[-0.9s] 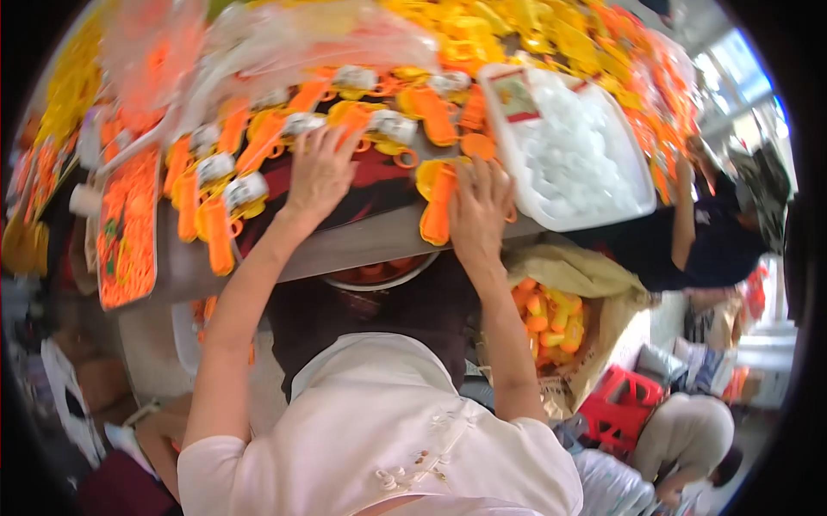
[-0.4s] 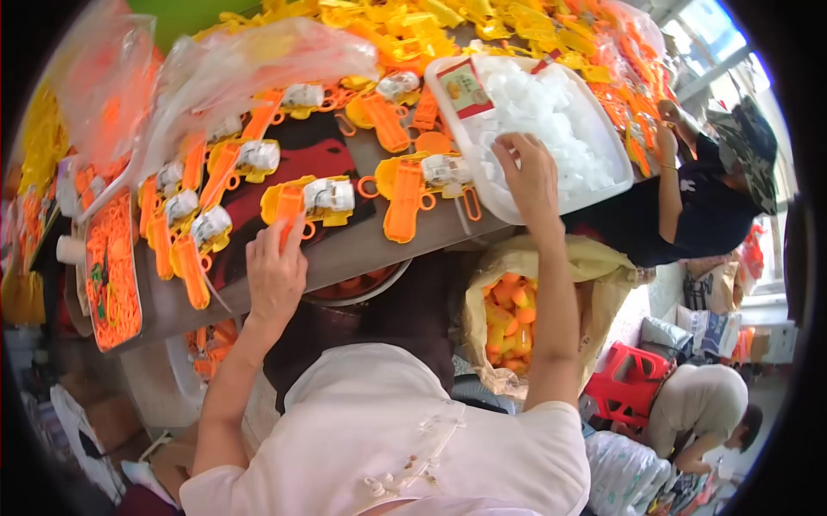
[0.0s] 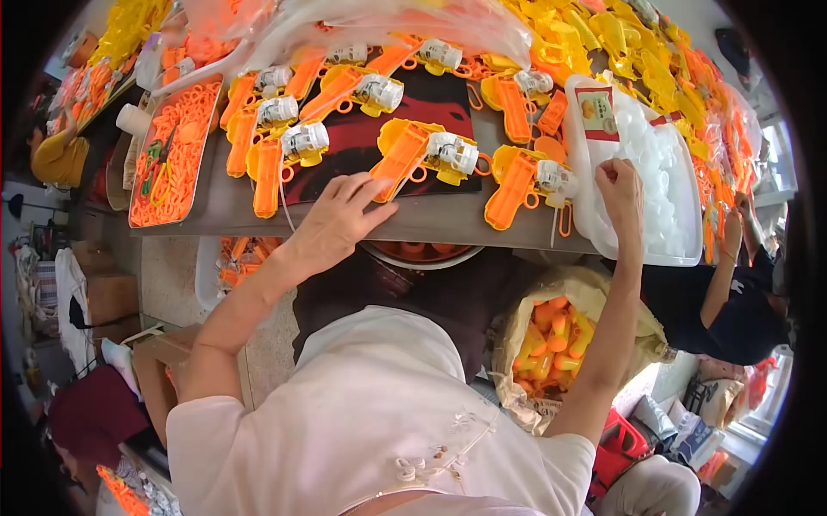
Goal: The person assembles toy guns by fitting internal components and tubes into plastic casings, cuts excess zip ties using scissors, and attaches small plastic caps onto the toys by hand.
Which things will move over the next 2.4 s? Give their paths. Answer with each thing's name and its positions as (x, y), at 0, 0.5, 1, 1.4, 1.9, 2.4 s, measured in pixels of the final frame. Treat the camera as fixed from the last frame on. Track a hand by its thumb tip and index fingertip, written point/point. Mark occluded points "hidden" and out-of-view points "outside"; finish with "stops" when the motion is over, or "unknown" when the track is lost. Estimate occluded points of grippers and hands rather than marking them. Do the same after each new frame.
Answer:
small translucent white plastic cap: hidden (493, 203) (463, 194) (458, 194) (442, 198) (424, 167)
left hand: (360, 220)/(392, 203) (372, 213)/(379, 203) (435, 191)/(435, 180) (436, 191)/(436, 181) (426, 210)/(441, 184) (425, 171)/(427, 152)
right hand: (600, 170)/(602, 169) (509, 205)/(503, 200) (482, 190)/(462, 176) (477, 187)/(453, 178) (438, 209)/(449, 205) (447, 220)/(452, 214)

